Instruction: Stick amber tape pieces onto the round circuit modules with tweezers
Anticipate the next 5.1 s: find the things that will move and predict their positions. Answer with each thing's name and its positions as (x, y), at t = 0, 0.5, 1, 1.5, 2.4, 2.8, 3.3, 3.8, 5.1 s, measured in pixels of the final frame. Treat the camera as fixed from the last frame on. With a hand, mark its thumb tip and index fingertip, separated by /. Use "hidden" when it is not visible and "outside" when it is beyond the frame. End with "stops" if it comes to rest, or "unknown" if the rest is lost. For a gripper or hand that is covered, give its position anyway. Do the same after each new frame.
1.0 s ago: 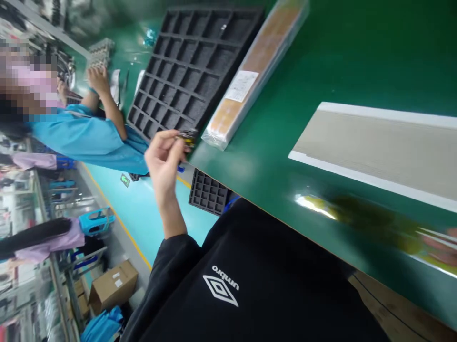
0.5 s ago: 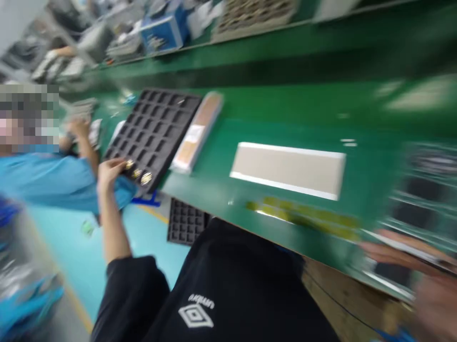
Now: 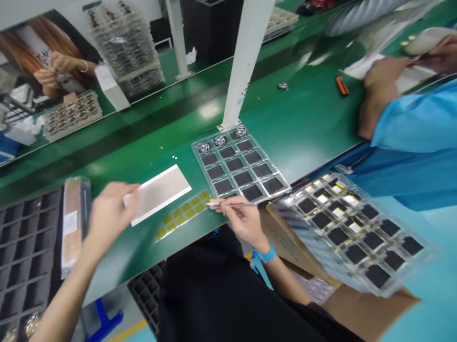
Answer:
metal tweezers with white tips: (232, 204) (235, 201) (230, 190) (240, 180) (232, 180) (237, 182) (212, 191) (185, 210) (181, 229)
round circuit module: (204, 147) (204, 147) (216, 140) (221, 140) (192, 185) (194, 193) (184, 200) (167, 252) (184, 255)
left hand: (170, 178)/(166, 175) (212, 146)/(210, 145) (217, 142)/(214, 143) (227, 143)/(227, 138) (182, 184)/(181, 181) (180, 190)/(179, 188) (168, 197)/(166, 197) (154, 243)/(157, 243) (166, 244)/(168, 245)
right hand: (218, 206)/(215, 204) (224, 211)/(222, 204) (221, 188)/(214, 191) (231, 178)/(226, 179) (219, 177)/(221, 184) (221, 183)/(221, 184) (196, 193)/(195, 191) (168, 218)/(173, 220) (170, 231)/(172, 234)

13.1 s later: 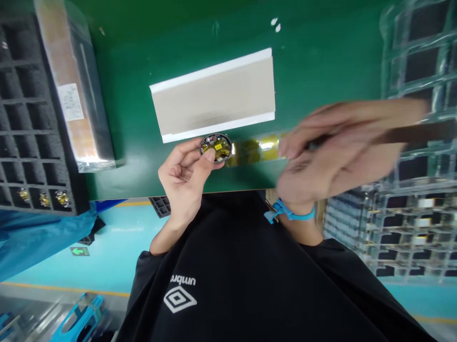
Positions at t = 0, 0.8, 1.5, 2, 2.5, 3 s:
metal tweezers with white tips: hidden (242, 140) (252, 132) (240, 132) (228, 162) (253, 144)
round circuit module: (216, 147) (211, 152) (216, 146) (211, 144) (206, 157) (162, 148)
amber tape piece: (217, 149) (212, 154) (216, 148) (211, 145) (203, 161) hidden
left hand: (216, 152)/(205, 143) (214, 161)/(203, 134) (217, 159)/(212, 130) (213, 156)/(206, 128) (209, 170)/(200, 144) (164, 153)/(164, 151)

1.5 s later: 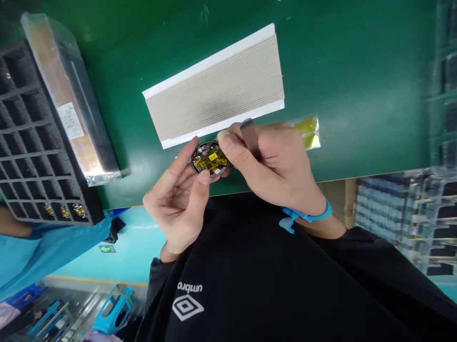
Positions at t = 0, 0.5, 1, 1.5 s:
metal tweezers with white tips: (250, 138) (239, 135) (230, 168) (254, 150)
round circuit module: (211, 158) (208, 152) (205, 165) (161, 156)
amber tape piece: (211, 160) (208, 153) (202, 169) hidden
left hand: (214, 171)/(203, 140) (211, 164)/(199, 135) (210, 177)/(196, 152) (164, 161)/(164, 159)
right hand: (210, 131)/(243, 169) (213, 129)/(228, 160) (205, 166)/(200, 165) (204, 137)/(214, 148)

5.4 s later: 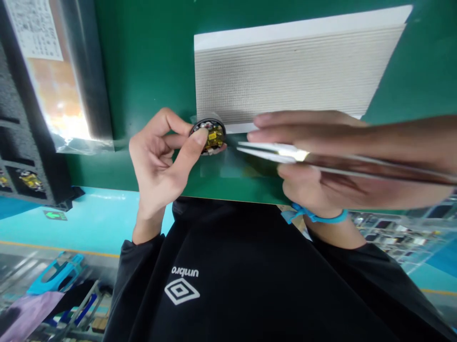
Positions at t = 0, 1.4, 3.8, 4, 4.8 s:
metal tweezers with white tips: (343, 163) (284, 126) hidden hidden (283, 130)
round circuit module: (208, 136) (198, 135) (209, 149) (199, 139) (198, 133)
left hand: (217, 128)/(194, 144) (200, 135)/(197, 141) (206, 132)/(196, 152) (199, 126)/(190, 142) (202, 132)/(202, 137)
right hand: (246, 157)/(240, 140) (226, 127)/(222, 123) unknown

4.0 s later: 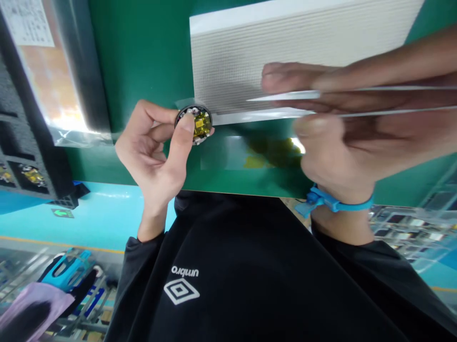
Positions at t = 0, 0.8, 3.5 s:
round circuit module: (194, 124) (195, 121) (263, 180)
amber tape piece: (200, 124) (201, 125) (262, 183)
left hand: (193, 109)/(185, 129) (199, 120)/(199, 125) (273, 187)/(269, 162)

